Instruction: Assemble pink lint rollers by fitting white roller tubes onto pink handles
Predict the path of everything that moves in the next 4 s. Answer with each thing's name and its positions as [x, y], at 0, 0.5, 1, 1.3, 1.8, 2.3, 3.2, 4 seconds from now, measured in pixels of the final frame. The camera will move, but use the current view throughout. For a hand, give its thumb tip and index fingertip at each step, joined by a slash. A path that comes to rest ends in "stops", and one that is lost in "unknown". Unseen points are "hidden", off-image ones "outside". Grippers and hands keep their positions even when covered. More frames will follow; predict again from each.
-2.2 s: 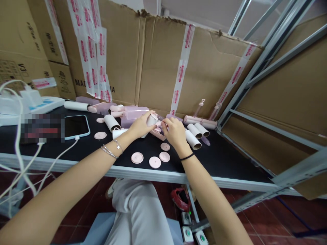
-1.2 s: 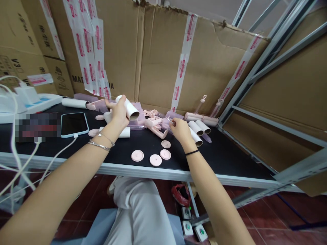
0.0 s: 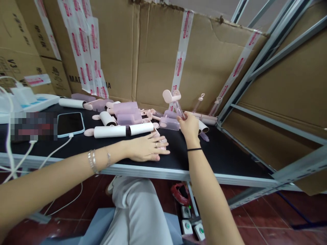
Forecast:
small screwdriver: [181, 116] [180, 116] [173, 117] [167, 119] [157, 121] [162, 125] [174, 135] [165, 145]
pink roller frame with handle: [172, 97] [171, 100] [166, 100] [157, 111] [152, 113] [155, 118] [163, 131] hidden
white roller tube: [141, 129] [144, 119] [170, 129] stops
translucent purple roller cover: [126, 108] [120, 106] [113, 110] stops
left hand: [159, 160]/[170, 155] [161, 130]/[165, 129] [158, 96]/[161, 103] [164, 119]/[161, 112] [156, 120]/[149, 111] [161, 123]/[157, 121] [162, 135]/[164, 127] unknown
right hand: [178, 117]/[180, 116] [178, 119]/[180, 117] [175, 116]/[177, 113] [172, 119]/[172, 113] [156, 122]/[156, 128] unknown

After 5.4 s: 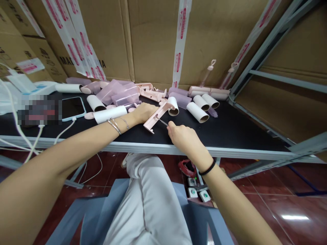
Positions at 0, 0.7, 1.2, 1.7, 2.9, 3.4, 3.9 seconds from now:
left hand: [158, 117]/[156, 115] [157, 117]/[157, 112] [157, 115]/[157, 114] [158, 118]/[156, 113] [157, 113]/[155, 112] [156, 113]/[154, 111] [158, 112]/[162, 110]

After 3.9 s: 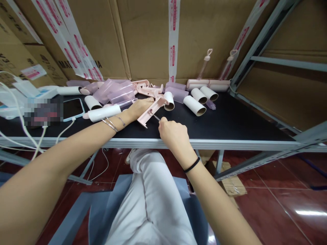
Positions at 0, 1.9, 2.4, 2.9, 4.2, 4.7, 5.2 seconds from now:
small screwdriver: [157, 118] [196, 72] [222, 31] hidden hidden hidden hidden
pink roller frame with handle: [152, 112] [152, 99] [149, 98] [129, 97] stops
pink roller frame with heart-top handle: [198, 82] [196, 82] [200, 50] [164, 127] [174, 116] [173, 114] [176, 114]
translucent purple roller cover: hidden [191, 86] [192, 56] [167, 137] [169, 124] [171, 125] [172, 125]
left hand: [153, 108]/[158, 106] [152, 110]/[154, 106] [154, 96]/[156, 93] [162, 121]/[168, 99] [165, 123]/[167, 109] [166, 123]/[167, 109] [168, 119]/[171, 108]
right hand: [162, 123]/[164, 126] [194, 77]/[195, 72] [218, 28]/[213, 24] unknown

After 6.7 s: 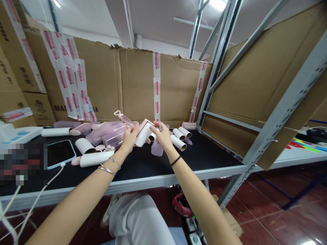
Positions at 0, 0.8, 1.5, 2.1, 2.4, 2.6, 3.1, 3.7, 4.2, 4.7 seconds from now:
small screwdriver: [160, 125] hidden hidden hidden hidden hidden hidden hidden [190, 119] [197, 104]
pink roller frame with heart-top handle: [140, 128] [144, 127] [141, 128] [140, 129] [143, 128] [142, 131] [151, 123] hidden hidden hidden
translucent purple roller cover: [157, 146] [162, 146] [165, 146] stops
white roller tube: [144, 135] [141, 135] [136, 131] [136, 131] [134, 132] [129, 130] [129, 133] hidden hidden hidden
pink roller frame with heart-top handle: [189, 125] [189, 125] [189, 125] [189, 125] [189, 125] [189, 125] [189, 125] [187, 124] [187, 124] [189, 113]
translucent purple roller cover: hidden hidden hidden hidden hidden hidden hidden [185, 126] [187, 127] [188, 115]
white roller tube: [97, 159] [97, 159] [97, 159] [97, 159] [97, 159] [88, 164] [94, 164] stops
left hand: [139, 124]/[141, 130] [141, 127]/[134, 122] [146, 133]/[135, 123] [144, 135]/[138, 129] [142, 135]/[137, 130] [133, 127]/[126, 123] [136, 131]/[137, 128] [152, 141]/[154, 137] [147, 147]/[156, 144] [154, 139]/[157, 136]
right hand: [153, 126]/[154, 124] [153, 115]/[153, 120] [143, 132]/[139, 126] [143, 131]/[138, 129] [147, 133]/[140, 133] [150, 135]/[141, 131] [156, 126]/[160, 125] [188, 120]/[186, 121] [189, 123]/[187, 121] [194, 108]/[192, 107]

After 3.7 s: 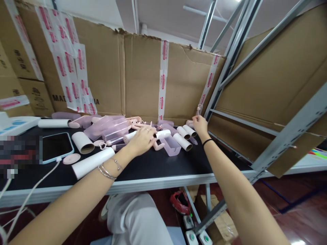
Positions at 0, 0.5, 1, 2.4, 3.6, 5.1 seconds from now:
small screwdriver: hidden [194, 117] [205, 101] hidden [150, 130] [152, 130]
pink roller frame with heart-top handle: [193, 122] [191, 122] [195, 110] [152, 133] [143, 144] [140, 140]
translucent purple roller cover: [191, 125] [191, 125] [193, 113] hidden hidden hidden
white roller tube: hidden hidden hidden [154, 141] [148, 141] [146, 138]
left hand: [155, 138]/[157, 134] [149, 144]/[159, 142] [157, 137]/[161, 133] [155, 134]/[150, 119] [147, 131]/[148, 127] [141, 123]/[144, 124]
right hand: [194, 118]/[192, 119] [193, 122]/[192, 119] [201, 106]/[199, 104] [160, 120]/[158, 120] [141, 141]/[145, 129] [141, 136]/[143, 128]

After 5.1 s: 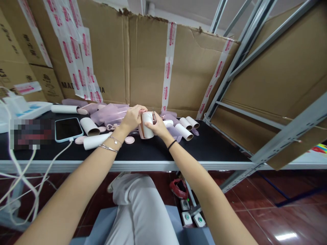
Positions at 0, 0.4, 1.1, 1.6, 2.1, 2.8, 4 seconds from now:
small screwdriver: [154, 118] [156, 117] [155, 116] [154, 116] [153, 115] [153, 116] [147, 118]
pink roller frame with heart-top handle: [142, 125] [143, 125] [138, 132] [141, 142] stops
white roller tube: [148, 125] [149, 125] [151, 114] [147, 116] [144, 115] [144, 116] [132, 109]
left hand: [144, 110]/[146, 112] [143, 111]/[147, 112] [150, 117]/[150, 108] [149, 113]/[147, 103] [150, 117]/[148, 109] [149, 118]/[148, 109] [135, 102]/[138, 106]
right hand: [144, 123]/[146, 116] [144, 123]/[147, 115] [153, 119]/[151, 109] [153, 116]/[150, 108] [156, 116]/[153, 118] [157, 117]/[156, 120] [148, 120]/[144, 117]

